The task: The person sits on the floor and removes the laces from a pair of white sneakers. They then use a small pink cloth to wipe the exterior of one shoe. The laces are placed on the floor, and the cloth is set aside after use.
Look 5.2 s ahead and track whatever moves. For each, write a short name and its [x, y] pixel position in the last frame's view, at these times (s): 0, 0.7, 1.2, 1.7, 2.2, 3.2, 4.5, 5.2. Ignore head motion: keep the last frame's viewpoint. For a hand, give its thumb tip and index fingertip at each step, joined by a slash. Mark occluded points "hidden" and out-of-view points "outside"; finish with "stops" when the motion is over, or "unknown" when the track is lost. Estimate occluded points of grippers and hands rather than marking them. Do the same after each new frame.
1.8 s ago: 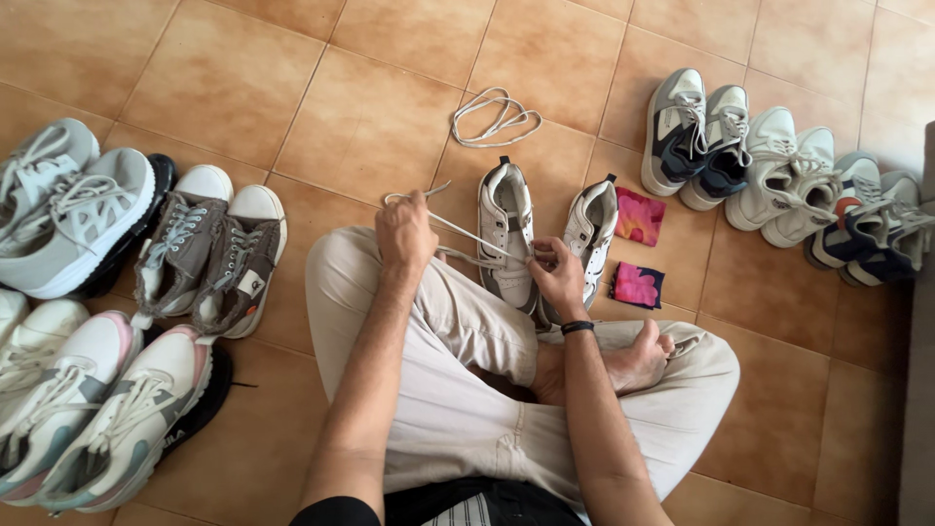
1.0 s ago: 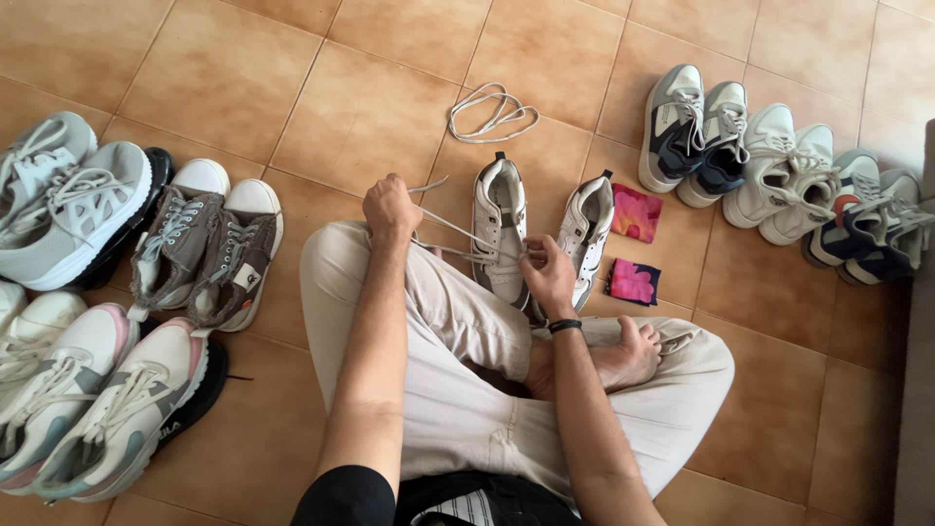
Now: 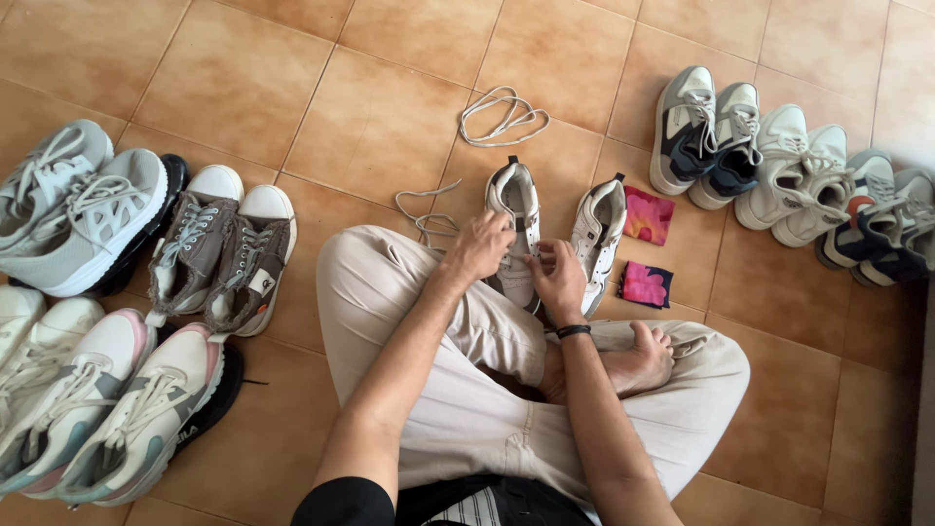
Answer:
white shoelace: [435, 224] [435, 225] [435, 225] [431, 230] [530, 287] [551, 276] [480, 261] [322, 332]
left hand: [506, 247]/[505, 243] [512, 259]/[521, 245] [515, 250]/[519, 241] [515, 241]/[515, 238] [640, 369]/[648, 355] [481, 268]/[487, 254] [478, 249]/[463, 262] [144, 354]/[227, 349]
right hand: [529, 258]/[541, 247] [535, 254]/[540, 243] [531, 253]/[537, 246] [523, 262]/[532, 253] [618, 320]/[596, 295] [532, 285]/[533, 262] [496, 284]/[499, 273] [496, 285]/[498, 273]

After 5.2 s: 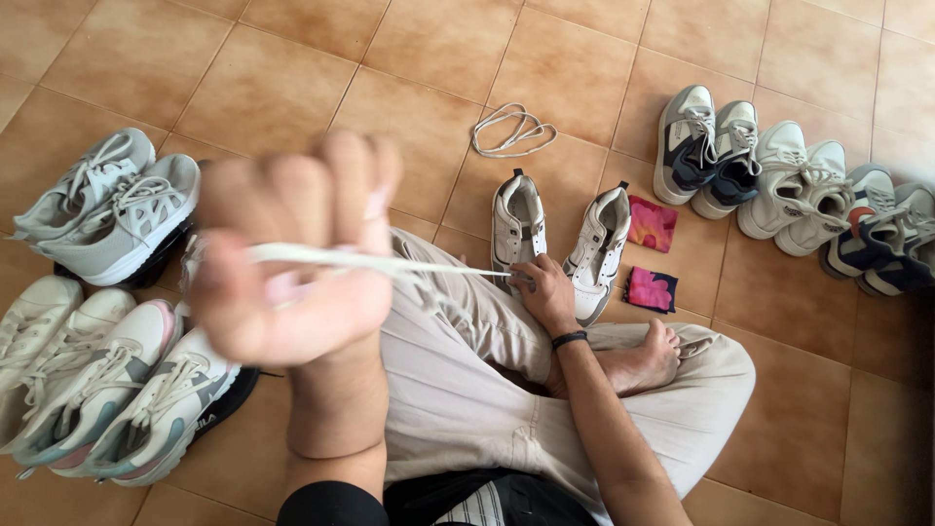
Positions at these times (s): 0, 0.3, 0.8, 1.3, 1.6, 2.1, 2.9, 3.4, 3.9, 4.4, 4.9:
white shoelace: [358, 260] [297, 282] [323, 289] [481, 283] [498, 289] [477, 291] [510, 285] [510, 282] [510, 261] [524, 290] [711, 328]
white sneaker with black heel tab: [519, 234] [518, 234] [519, 234] [517, 212] [525, 224] [517, 229] [522, 220] [520, 220] [520, 236] stops
left hand: [219, 250]/[275, 277] [10, 303]/[126, 331] [140, 358]/[138, 362] [516, 277]/[508, 280] [483, 280]/[481, 286] [468, 249]/[462, 262] [529, 248]/[503, 257] [520, 265]/[522, 258] [524, 240]/[518, 241] [541, 273]/[535, 268] [478, 255]/[489, 243]
right hand: [511, 281]/[512, 269] [510, 280]/[512, 269] [512, 278]/[512, 272] [510, 287]/[514, 263] [515, 278]/[517, 266] [516, 267]/[518, 262] [533, 270]/[536, 250] [532, 272]/[537, 258] [530, 279]/[533, 258] [540, 289]/[535, 285] [881, 353]/[853, 349]

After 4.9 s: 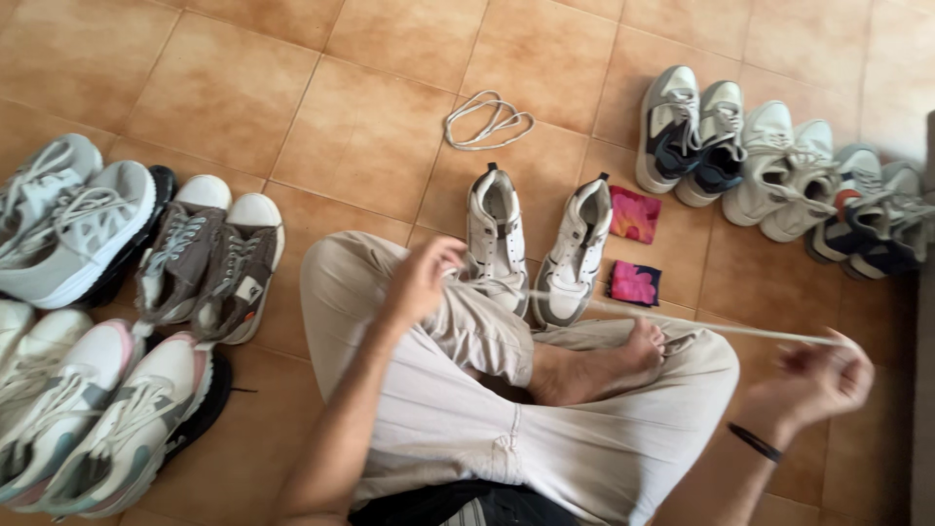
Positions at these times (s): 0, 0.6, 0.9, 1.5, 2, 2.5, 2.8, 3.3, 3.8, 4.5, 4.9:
white shoelace: [687, 321] [593, 335] [593, 345] [610, 337] [678, 353] [573, 353] [575, 358] [619, 355] [646, 350] [606, 344] [626, 355]
left hand: [449, 259]/[459, 246] [603, 347]/[619, 323] [596, 350]/[592, 349] [589, 349]/[586, 347] [498, 338]/[498, 342] [561, 361]/[557, 353] [555, 359]/[549, 359] [511, 349]/[502, 357] [463, 331]/[458, 334] [346, 296]/[344, 301] [483, 344]/[493, 330]
right hand: [850, 340]/[824, 337] [614, 341]/[604, 325] [617, 342]/[616, 328] [652, 328]/[644, 333] [915, 368]/[889, 372] [592, 325]/[587, 325] [605, 329]/[601, 328] [808, 337]/[798, 342] [895, 371]/[878, 369] [918, 380]/[916, 384] [746, 337]/[740, 349]

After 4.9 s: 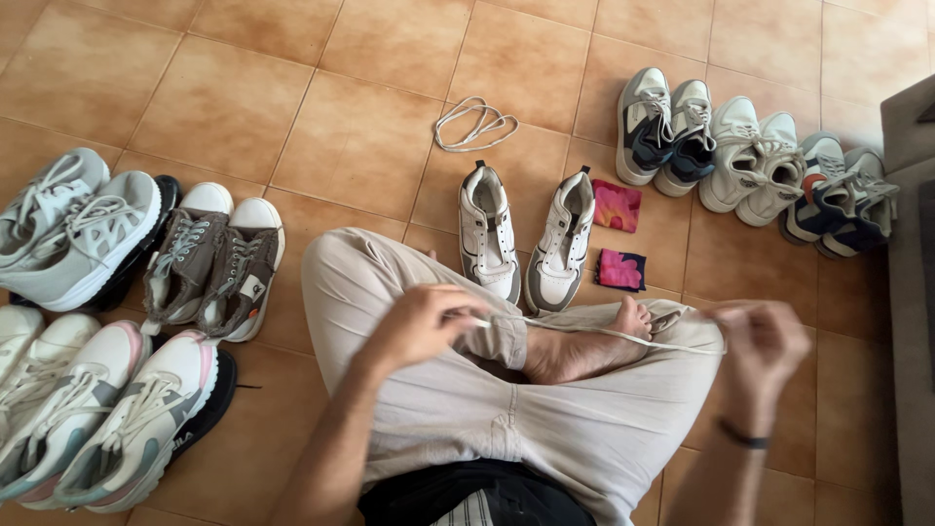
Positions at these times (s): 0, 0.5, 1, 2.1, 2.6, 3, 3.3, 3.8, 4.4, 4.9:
white shoelace: [614, 333] [605, 319] [613, 320] [551, 334] [550, 331] [552, 321] [560, 325] [547, 317] stops
left hand: [476, 327]/[485, 314] [523, 333]/[537, 318] [520, 332]/[543, 308] [501, 313]/[515, 299] [471, 305]/[487, 304] [441, 286]/[456, 283] [427, 281]/[438, 278] [386, 260]/[396, 259] stops
right hand: [727, 312]/[723, 324] [548, 340]/[545, 322] [534, 334]/[536, 327] [577, 344]/[574, 340] [611, 349]/[611, 356] [654, 356]/[647, 354] [683, 363]/[681, 366] [715, 374]/[721, 373] [709, 360]/[716, 365] [710, 375]/[712, 369]

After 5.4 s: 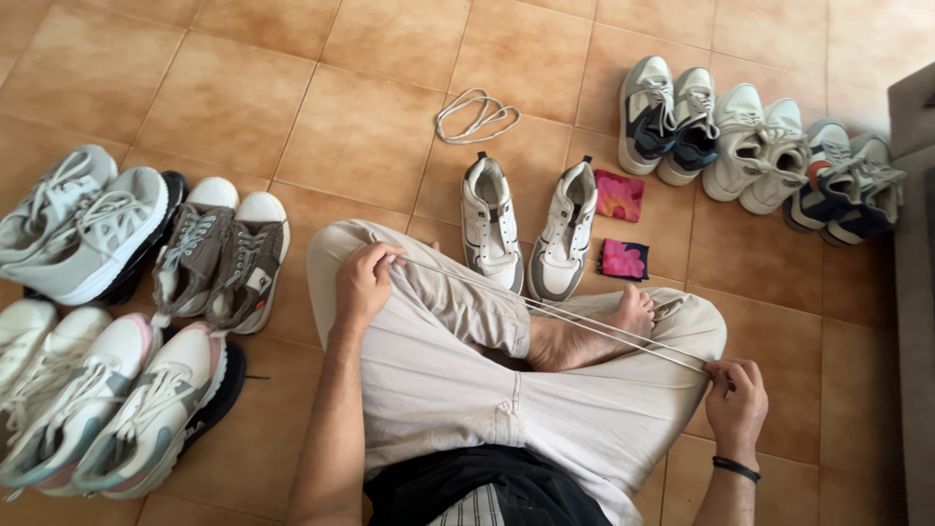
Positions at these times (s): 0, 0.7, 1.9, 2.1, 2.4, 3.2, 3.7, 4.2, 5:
white shoelace: [548, 310] [552, 311] [562, 264] [560, 219] [543, 148] [502, 108] [463, 108] [471, 119] [480, 111]
left hand: [388, 255]/[400, 252] [384, 255]/[398, 251] [383, 217]/[394, 212] [379, 184]/[391, 178] [369, 133]/[377, 127] [390, 103]/[392, 91] [422, 104]/[425, 98] [425, 120]/[424, 106] [450, 129]/[453, 120]
right hand: [717, 368]/[712, 364] [717, 369]/[725, 373] [753, 314]/[747, 314] [757, 261]/[749, 264] [720, 160]/[718, 162] [615, 79]/[610, 77] [485, 74]/[480, 69] [586, 191]/[579, 187] [628, 249]/[622, 246]

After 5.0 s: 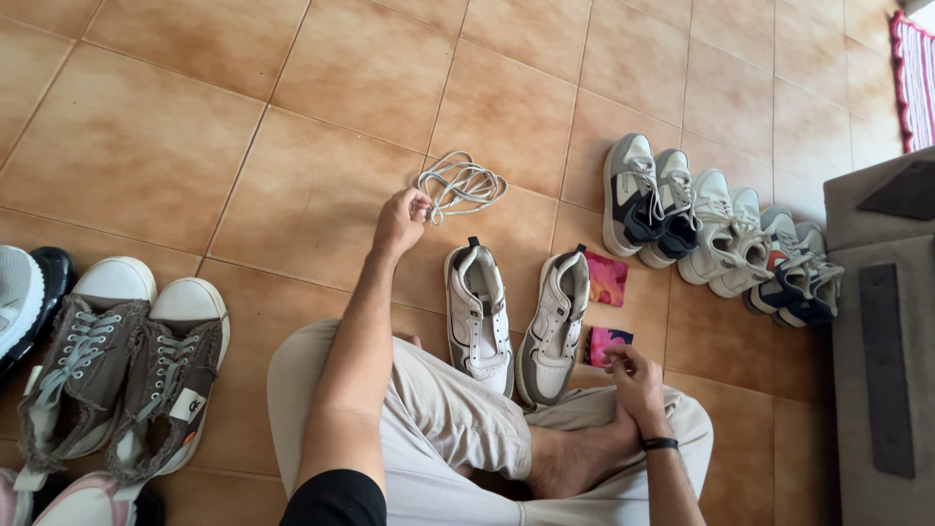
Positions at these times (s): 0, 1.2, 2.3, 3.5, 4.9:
white sneaker with black heel tab: [554, 327] [551, 335] [546, 331] [579, 334] [623, 411]
pink and orange cloth: [606, 278] [606, 278] [606, 278] [605, 288] [651, 454]
left hand: [422, 211]/[426, 201] [556, 310]/[557, 298] [579, 302]/[576, 292] [561, 389]/[573, 354] [628, 404]/[616, 399]
right hand: [614, 357]/[607, 351] [629, 350]/[626, 339] [634, 352]/[630, 342] [602, 313]/[605, 294] [666, 467]/[684, 457]

